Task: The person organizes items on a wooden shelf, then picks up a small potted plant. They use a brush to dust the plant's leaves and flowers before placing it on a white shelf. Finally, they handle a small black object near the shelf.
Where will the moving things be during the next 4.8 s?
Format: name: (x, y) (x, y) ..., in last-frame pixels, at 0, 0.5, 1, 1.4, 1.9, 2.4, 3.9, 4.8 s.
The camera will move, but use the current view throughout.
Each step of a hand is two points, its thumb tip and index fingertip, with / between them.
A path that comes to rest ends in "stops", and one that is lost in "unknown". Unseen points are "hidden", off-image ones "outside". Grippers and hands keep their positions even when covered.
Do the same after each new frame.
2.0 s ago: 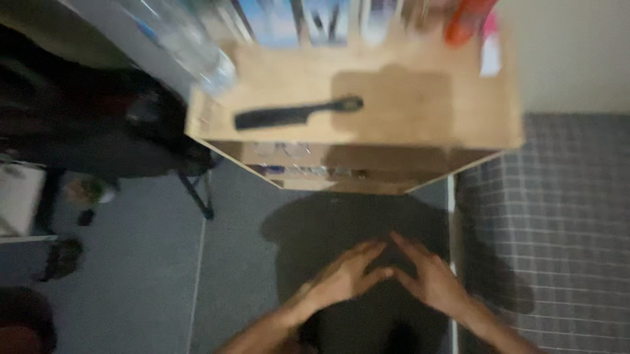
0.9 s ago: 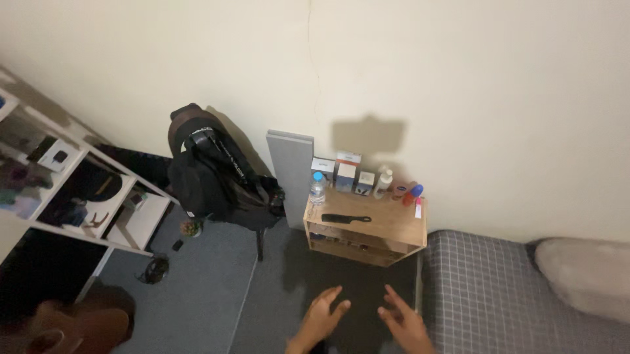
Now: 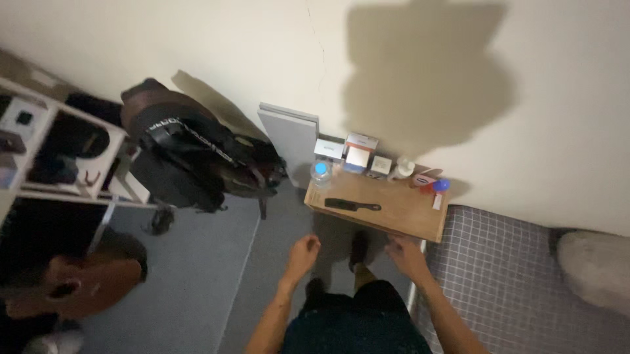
left hand: (318, 242)/(317, 239) (331, 209)/(329, 199) (338, 211)/(327, 197) (335, 214)/(324, 196) (327, 215)/(323, 195) (327, 215)/(324, 194) (296, 277)/(286, 263) outside
right hand: (387, 250)/(390, 235) (374, 205)/(374, 199) (372, 209)/(373, 203) (373, 209)/(377, 203) (374, 207)/(376, 203) (373, 207)/(377, 200) (316, 251)/(308, 238) (247, 347)/(239, 335)

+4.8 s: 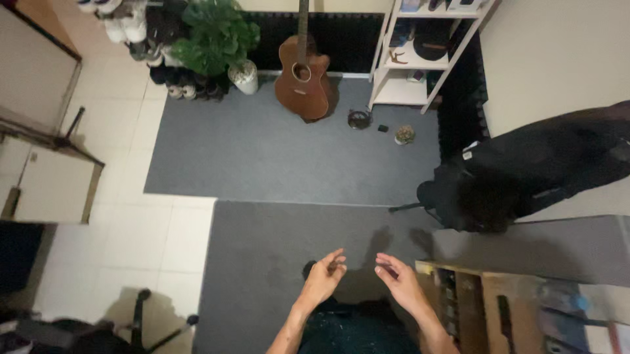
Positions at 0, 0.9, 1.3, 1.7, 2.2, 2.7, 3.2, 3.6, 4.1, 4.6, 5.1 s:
black and brown Volcom bag: (522, 167) (522, 167) (522, 167) (522, 167) (522, 167) (544, 162) (544, 166) (541, 171) (543, 171) (477, 266) (477, 266)
left hand: (343, 267)/(341, 250) (296, 218)/(300, 205) (314, 202)/(319, 189) (343, 160)/(346, 151) (426, 106)/(431, 100) (589, 72)/(595, 79) outside outside/(627, 124) outside/(625, 112) (490, 61)/(485, 70) (404, 92)/(401, 97)
right hand: (378, 269)/(379, 255) (337, 237)/(343, 227) (404, 224)/(413, 220) (585, 197)/(601, 191) outside (625, 137)/outside outside/(624, 154) outside/(627, 156) outside/(623, 162) (556, 216)/(537, 218) (400, 176)/(398, 189)

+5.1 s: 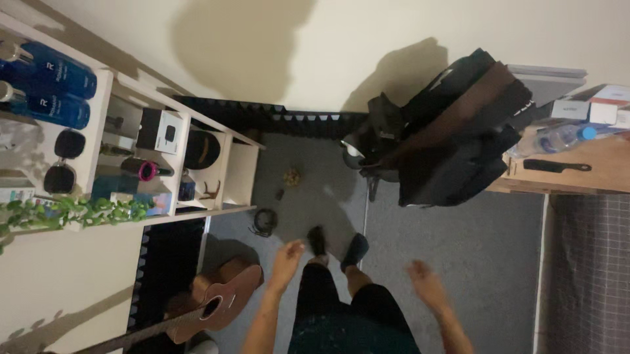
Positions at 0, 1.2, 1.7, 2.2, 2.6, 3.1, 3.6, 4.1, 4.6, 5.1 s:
left hand: (303, 245)/(300, 240) (303, 144)/(293, 126) (308, 124)/(297, 109) (309, 119)/(299, 107) stops
right hand: (410, 265)/(416, 260) (316, 149)/(324, 132) (318, 128)/(322, 113) (328, 129)/(341, 118) (337, 123)/(360, 118) (323, 138)/(349, 132) (323, 128)/(348, 129) (346, 164)/(361, 161) (344, 162)/(365, 158) (339, 157)/(347, 155)

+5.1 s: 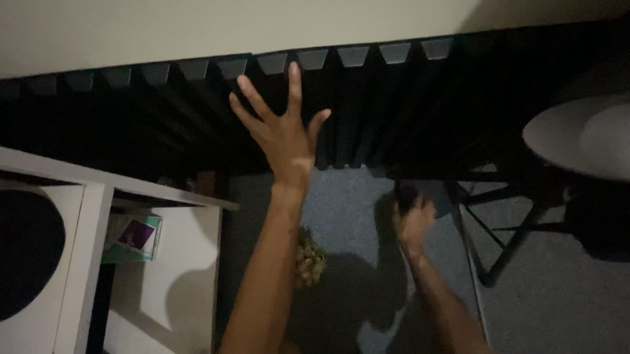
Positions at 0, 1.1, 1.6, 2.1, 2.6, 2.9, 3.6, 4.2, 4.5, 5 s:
right hand: (391, 205)/(408, 197) (407, 173)/(408, 171) (483, 271)/(489, 270) (481, 262)/(489, 269) (477, 271)/(478, 266) (473, 276)/(479, 262) (474, 279)/(481, 267) (462, 271)/(470, 263) (414, 193)/(420, 179) (428, 168)/(418, 170)

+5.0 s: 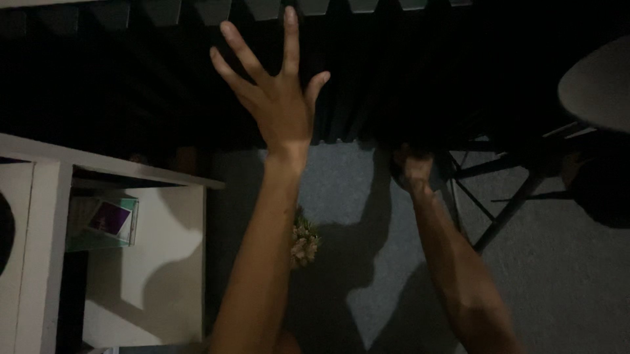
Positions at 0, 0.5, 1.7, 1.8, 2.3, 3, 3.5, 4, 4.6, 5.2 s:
right hand: (423, 141)/(414, 143) (395, 154)/(399, 154) (481, 190)/(504, 189) (428, 205)/(455, 194) (403, 190)/(433, 185) (403, 191)/(437, 195) (410, 194)/(441, 188) (414, 194)/(429, 192) (455, 140)/(449, 160) (456, 141)/(447, 162)

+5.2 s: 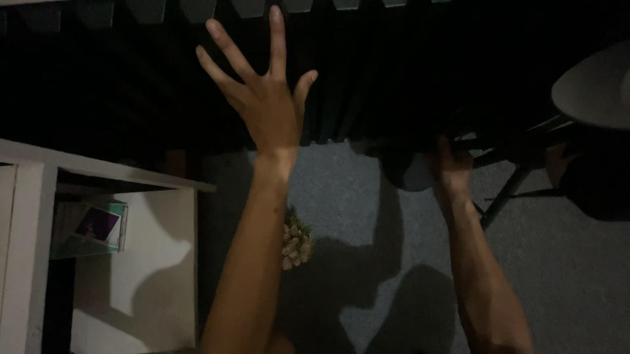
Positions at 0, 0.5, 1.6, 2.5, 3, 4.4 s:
left hand: (316, 74)/(279, 35) (318, 74)/(280, 35) (318, 78)/(281, 36) (318, 85)/(284, 48) (336, 107)/(320, 74) (290, 256)/(280, 234)
right hand: (442, 138)/(434, 159) (443, 136)/(431, 149) (404, 200)/(404, 203) (406, 226)/(403, 212) (387, 250)/(398, 219) (300, 255)/(303, 227)

